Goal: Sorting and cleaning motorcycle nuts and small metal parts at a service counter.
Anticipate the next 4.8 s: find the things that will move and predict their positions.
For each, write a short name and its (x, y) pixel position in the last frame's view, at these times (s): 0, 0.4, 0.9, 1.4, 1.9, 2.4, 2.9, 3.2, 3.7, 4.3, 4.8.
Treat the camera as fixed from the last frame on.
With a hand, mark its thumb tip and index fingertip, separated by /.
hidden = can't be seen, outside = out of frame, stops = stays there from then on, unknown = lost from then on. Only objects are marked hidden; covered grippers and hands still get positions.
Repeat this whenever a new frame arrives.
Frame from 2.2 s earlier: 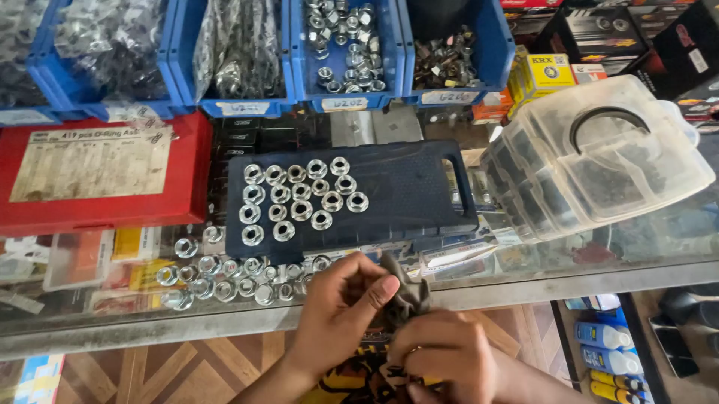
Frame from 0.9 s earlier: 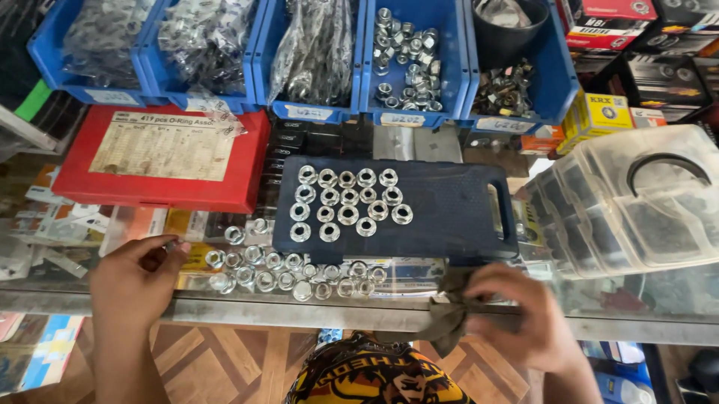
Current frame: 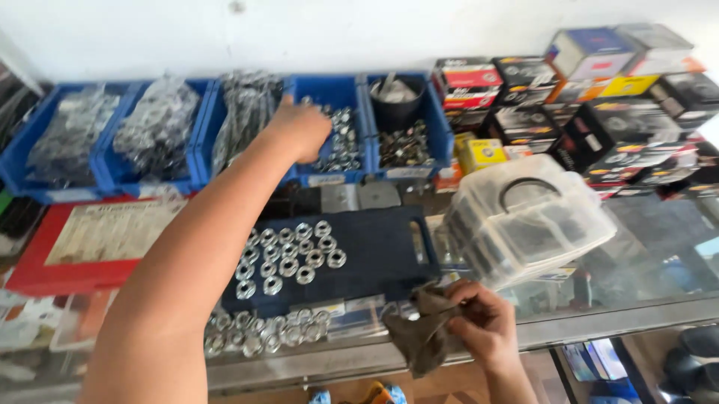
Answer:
dark olive cleaning rag: (420, 331) (425, 331) (430, 321) (390, 330) (390, 349) (407, 329) (399, 336) (400, 341) (397, 338) (400, 336) (390, 338)
silver flange nut: hidden hidden (329, 305) (373, 324) (378, 323) (377, 330) (382, 328) (384, 323) (381, 322) (380, 319) (299, 345)
left hand: (304, 148)/(309, 146) (298, 151)/(300, 153) (330, 323)/(333, 295) (372, 331)/(381, 311) (375, 340)/(371, 313) (364, 336)/(378, 315) (376, 332)/(389, 321) (378, 332)/(392, 322) (374, 324)/(385, 310) (376, 328)/(384, 305) (305, 358)/(294, 329)
right hand: (457, 321)/(456, 304) (448, 322)/(447, 310) (487, 319)/(476, 307) outside/(407, 393) (436, 361)/(421, 360) (428, 322)/(433, 318) (391, 321)/(391, 309) (396, 323)/(395, 311) (377, 346)/(378, 338) (392, 321)/(393, 310) (392, 332)/(394, 302)

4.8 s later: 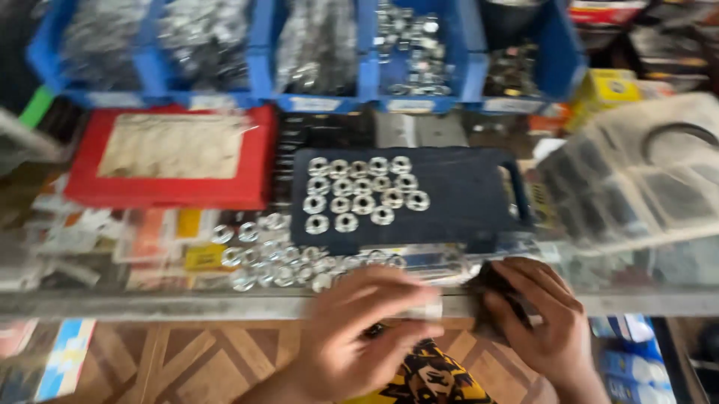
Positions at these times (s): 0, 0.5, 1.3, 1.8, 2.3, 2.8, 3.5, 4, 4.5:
dark olive cleaning rag: (494, 301) (499, 293) (501, 283) (500, 281) (494, 279) (554, 268) (537, 268) (528, 275) (525, 278)
silver flange nut: (425, 307) (180, 239) (230, 227) stops
silver flange nut: hidden hidden hidden hidden (478, 90) (479, 254) (484, 259) stops
left hand: (433, 324)/(429, 292) (192, 246)/(176, 225) (329, 116)/(334, 107) (407, 76)/(408, 72) (482, 106)/(473, 88) (463, 255)/(478, 237) (468, 250)/(484, 244) (485, 266)/(493, 253) (487, 261)/(493, 257)
right hand: (495, 294)/(505, 264) (491, 292)/(496, 267) (492, 269)/(515, 268) (494, 282)/(506, 274) (485, 290)/(492, 273) (548, 262)/(566, 239) (516, 267)/(543, 245) (516, 263)/(530, 248) (514, 272)/(515, 255)

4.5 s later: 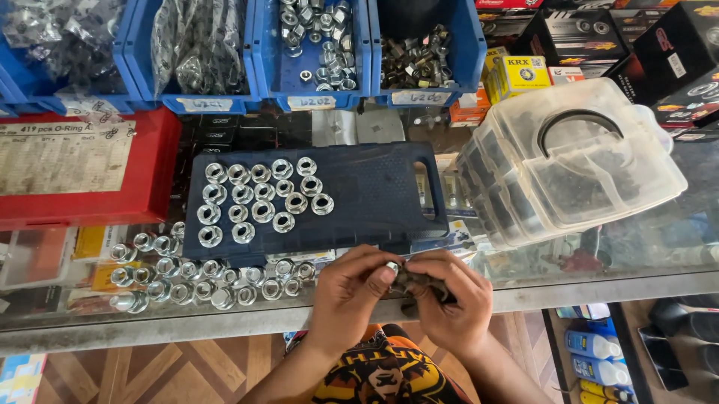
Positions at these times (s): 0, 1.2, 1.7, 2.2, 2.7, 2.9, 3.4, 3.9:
dark olive cleaning rag: (425, 285) (420, 286) (447, 272) (425, 275) stops
silver flange nut: (393, 270) (401, 274) (386, 292) (61, 264) (78, 260) (86, 258) (107, 252) (107, 252)
left hand: (389, 269)/(400, 263) (398, 275)/(408, 268) (388, 301)/(382, 277) (74, 258)/(56, 245) (81, 166)/(63, 153) (231, 94)/(231, 75) (321, 73)/(331, 47) (320, 72)/(321, 64)
right hand: (417, 279)/(412, 263) (423, 287)/(413, 276) (437, 261)/(434, 251) (409, 277)/(415, 261) (408, 275)/(416, 259) (408, 277)/(414, 263) (415, 273)/(422, 260) (413, 274)/(419, 261)

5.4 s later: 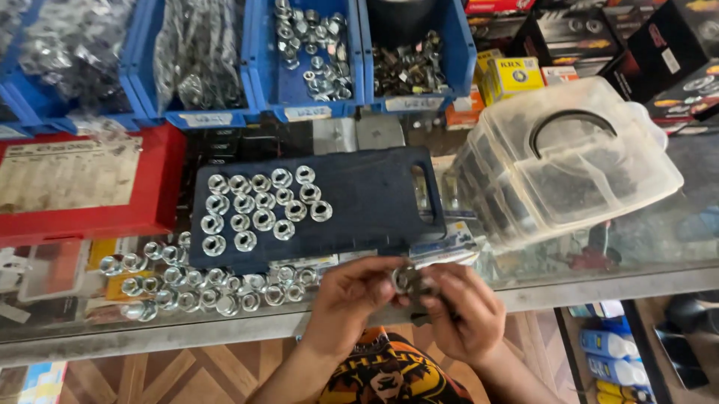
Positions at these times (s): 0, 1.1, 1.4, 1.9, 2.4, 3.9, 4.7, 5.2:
dark olive cleaning rag: (422, 292) (426, 297) (441, 288) (432, 288) (434, 285) (416, 286) stops
silver flange nut: (401, 279) (401, 284) (388, 269) (397, 277) (402, 281) hidden (111, 279) (111, 279)
left hand: (388, 288)/(400, 267) (396, 292)/(403, 277) (387, 284)/(387, 254) (403, 292)/(400, 256) (400, 291)/(401, 265) (298, 32)/(311, 27) (312, 38)/(318, 30) (308, 48)/(317, 41)
right hand: (428, 287)/(435, 269) (416, 294)/(413, 280) (426, 284)/(426, 271) (401, 292)/(409, 270) (416, 272)/(423, 262) (404, 276)/(411, 266) stops

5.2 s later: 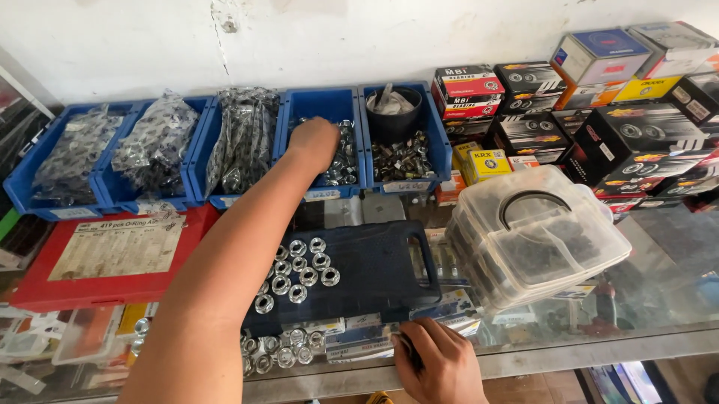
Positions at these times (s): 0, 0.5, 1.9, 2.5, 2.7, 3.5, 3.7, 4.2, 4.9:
dark olive cleaning rag: (410, 351) (411, 352) (404, 335) (410, 338) (410, 346) (413, 360) stops
silver flange nut: hidden hidden hidden (405, 339) (406, 336) (90, 350) (64, 344) (112, 327) (112, 327)
left hand: (319, 151)/(325, 146) (321, 157)/(322, 152) (387, 320)/(402, 336) (406, 340)/(416, 350) (402, 341)/(407, 354) (93, 357)/(95, 356) (71, 351)/(71, 353) (83, 361)/(88, 339) (303, 329)/(320, 297)
right hand: (398, 339)/(406, 331) (400, 341)/(407, 333) (412, 332)/(428, 285) (420, 317)/(411, 306) (401, 334)/(399, 312) (398, 345)/(419, 354) (393, 343)/(414, 354) (391, 345)/(406, 349) (405, 345)/(399, 316)

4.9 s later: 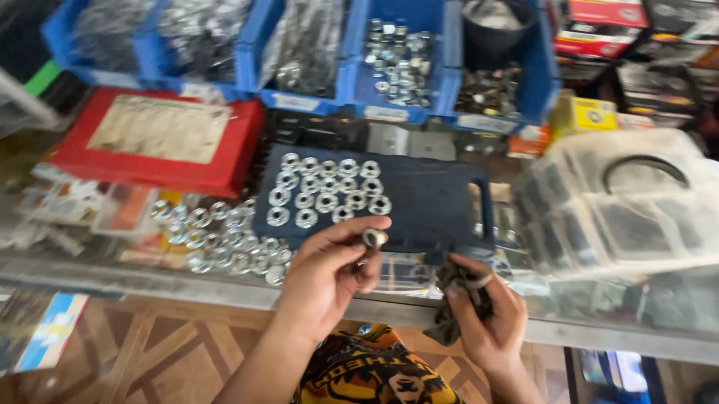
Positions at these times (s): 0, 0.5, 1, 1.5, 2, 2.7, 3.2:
dark olive cleaning rag: (458, 301) (443, 275) (466, 279) (463, 278) (460, 274) (450, 277) (455, 278)
silver flange nut: (374, 238) (396, 248) (418, 257) (441, 267) (132, 226) hidden hidden
left hand: (359, 250)/(381, 221) (434, 282)/(446, 260) (449, 283)/(447, 277) (432, 268)/(431, 261) (119, 233)/(112, 218) (264, 124)/(257, 101) outside
right hand: (456, 288)/(457, 258) (454, 296)/(450, 259) (469, 271)/(475, 261) (460, 267)/(471, 247) (458, 262)/(464, 246) (444, 270)/(447, 251) (451, 272)/(455, 256)

